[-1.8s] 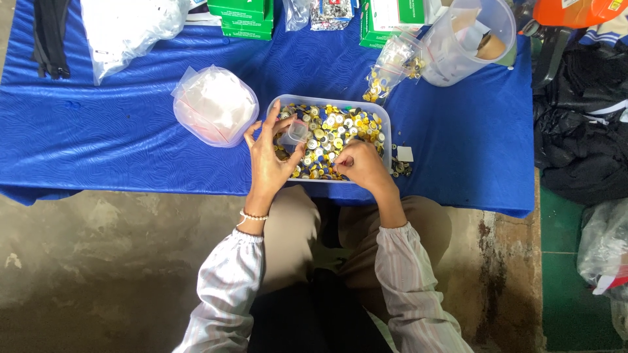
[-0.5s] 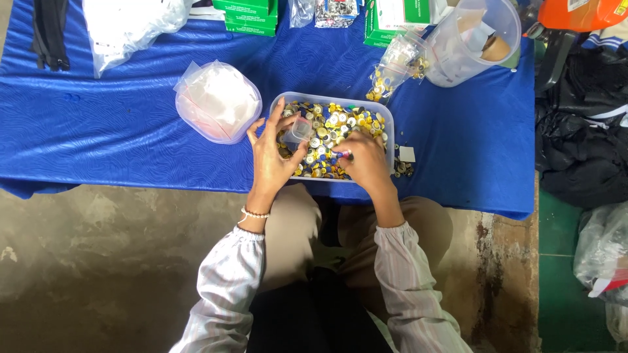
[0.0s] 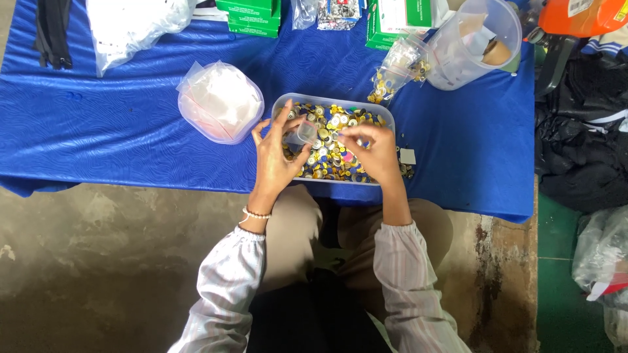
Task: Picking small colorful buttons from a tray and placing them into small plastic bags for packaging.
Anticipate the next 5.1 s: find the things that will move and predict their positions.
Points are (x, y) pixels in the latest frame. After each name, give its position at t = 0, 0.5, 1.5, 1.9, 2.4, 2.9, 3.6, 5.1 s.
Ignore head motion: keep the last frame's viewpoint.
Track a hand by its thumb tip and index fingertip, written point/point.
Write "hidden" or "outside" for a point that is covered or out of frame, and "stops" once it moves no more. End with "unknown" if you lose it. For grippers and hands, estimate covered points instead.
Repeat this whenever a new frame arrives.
blue button: hidden hidden hidden (333, 133) (317, 127) hidden hidden hidden
right hand: (339, 138)/(337, 134) (345, 155)/(342, 151) (326, 162)/(326, 160) (339, 137)/(333, 128) (313, 133)/(303, 123) (317, 170)/(316, 164) (312, 136)/(315, 126) (329, 140)/(327, 131)

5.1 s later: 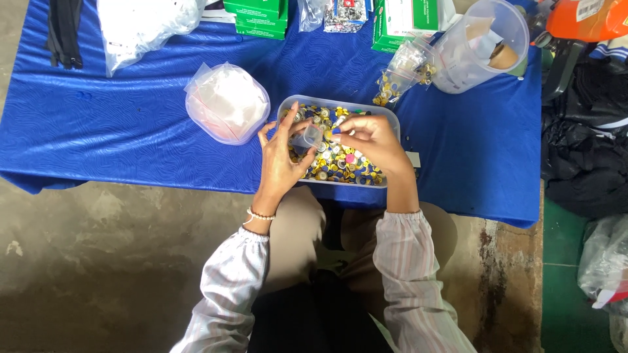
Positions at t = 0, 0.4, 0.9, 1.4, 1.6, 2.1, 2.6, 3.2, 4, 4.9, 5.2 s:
blue button: hidden hidden hidden hidden hidden hidden hidden hidden hidden (363, 160) (332, 133)
right hand: (334, 142)/(333, 133) (323, 136)/(324, 135) (323, 169)/(323, 165) (328, 171)/(324, 168) (326, 165)/(327, 161) (344, 161)/(347, 157) (334, 169)/(335, 163) (326, 135)/(322, 128) (347, 164)/(345, 157) (363, 165)/(362, 160) (331, 140)/(331, 132)

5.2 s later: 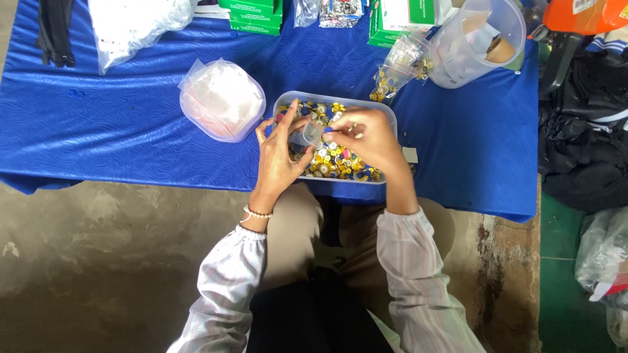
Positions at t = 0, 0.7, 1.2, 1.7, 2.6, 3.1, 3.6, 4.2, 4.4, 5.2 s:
small clear zip bag: (309, 135) (298, 130) (301, 134) (304, 134) (302, 132) (303, 132) (304, 131) (304, 133) (304, 132) (327, 134)
blue button: hidden (331, 114) (334, 113) (314, 126) hidden hidden hidden hidden hidden hidden
left hand: (311, 149)/(294, 101) (306, 142)/(275, 99) (309, 146)/(282, 99) (310, 147)/(288, 100) (310, 145)/(282, 98) (311, 145)/(283, 99) (312, 144)/(284, 98) (311, 144)/(283, 98) (311, 145)/(284, 99) (333, 145)/(322, 91)
right hand: (327, 137)/(327, 129) (333, 122)/(329, 112) (335, 121)/(333, 111) (318, 130)/(311, 119) (369, 129)/(370, 133) (415, 122)/(412, 114) (373, 149)/(373, 146) (378, 144)/(375, 145) (371, 151)/(369, 157) (366, 134)/(364, 130)

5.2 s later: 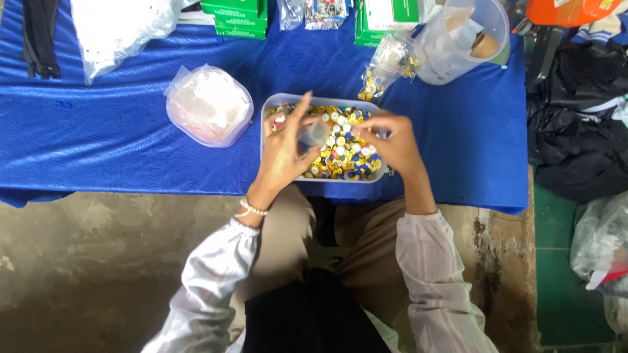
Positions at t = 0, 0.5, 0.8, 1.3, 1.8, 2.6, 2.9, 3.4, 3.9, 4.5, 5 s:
small clear zip bag: (313, 134) (325, 123) (321, 122) (334, 125) (327, 124) (332, 125) (330, 127) stops
left hand: (320, 145)/(305, 92) (331, 133)/(307, 76) (326, 134)/(299, 76) (337, 139)/(325, 80) (329, 137)/(311, 79) (338, 138)/(326, 81) (335, 140)/(321, 83) stops
right hand: (353, 133)/(350, 130) (353, 132)/(351, 130) (349, 139)/(350, 136) (345, 129)/(347, 118) (354, 131)/(356, 130) (362, 110)/(356, 105) (362, 120)/(358, 114) (351, 122)/(350, 111) (366, 124)/(365, 118) (360, 115)/(354, 103) (358, 123)/(358, 121)

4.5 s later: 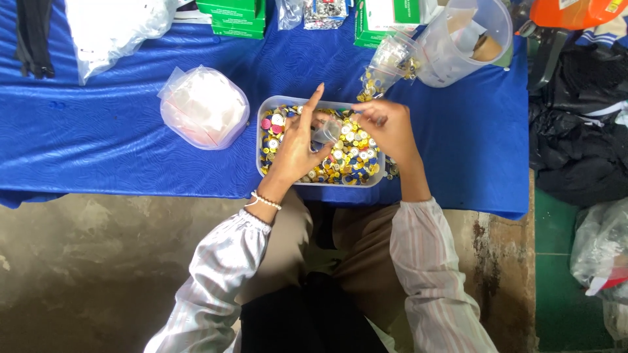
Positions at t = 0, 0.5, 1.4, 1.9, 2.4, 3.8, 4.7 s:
left hand: (329, 146)/(320, 87) (329, 146)/(317, 88) (329, 147)/(320, 87) (330, 147)/(320, 89) (327, 145)/(313, 86) (327, 143)/(311, 85) (322, 138)/(299, 81)
right hand: (358, 118)/(352, 106) (357, 125)/(357, 124) (361, 122)/(359, 119) (337, 131)/(336, 118) (344, 118)/(341, 115) (351, 114)/(353, 105) (357, 147)/(350, 152)

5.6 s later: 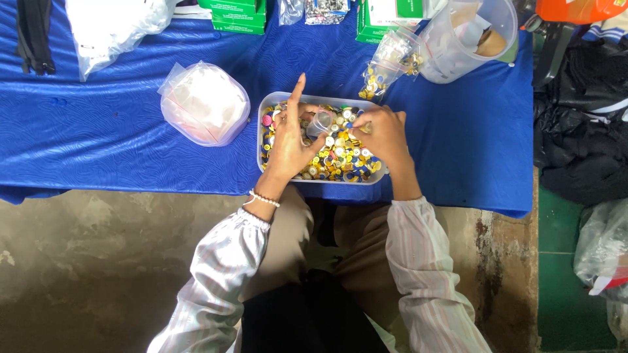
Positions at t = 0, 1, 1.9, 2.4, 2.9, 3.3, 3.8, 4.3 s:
small clear zip bag: (320, 124) (334, 134) (323, 127) (325, 129) (323, 124) (322, 123) (320, 123) (325, 126)
blue button: hidden hidden (356, 120) (333, 123) hidden hidden hidden hidden
left hand: (323, 138)/(301, 78) (329, 145)/(337, 92) (325, 140)/(309, 82) (327, 143)/(316, 85) (325, 139)/(308, 82) (323, 137)/(305, 81) (323, 137)/(306, 81) (327, 140)/(315, 84)
right hand: (351, 129)/(353, 128) (352, 140)/(351, 138) (359, 122)/(354, 111) (334, 124)/(332, 110) (355, 143)/(355, 143) (353, 133)/(351, 129) (346, 140)/(344, 137) (347, 114)/(344, 109)

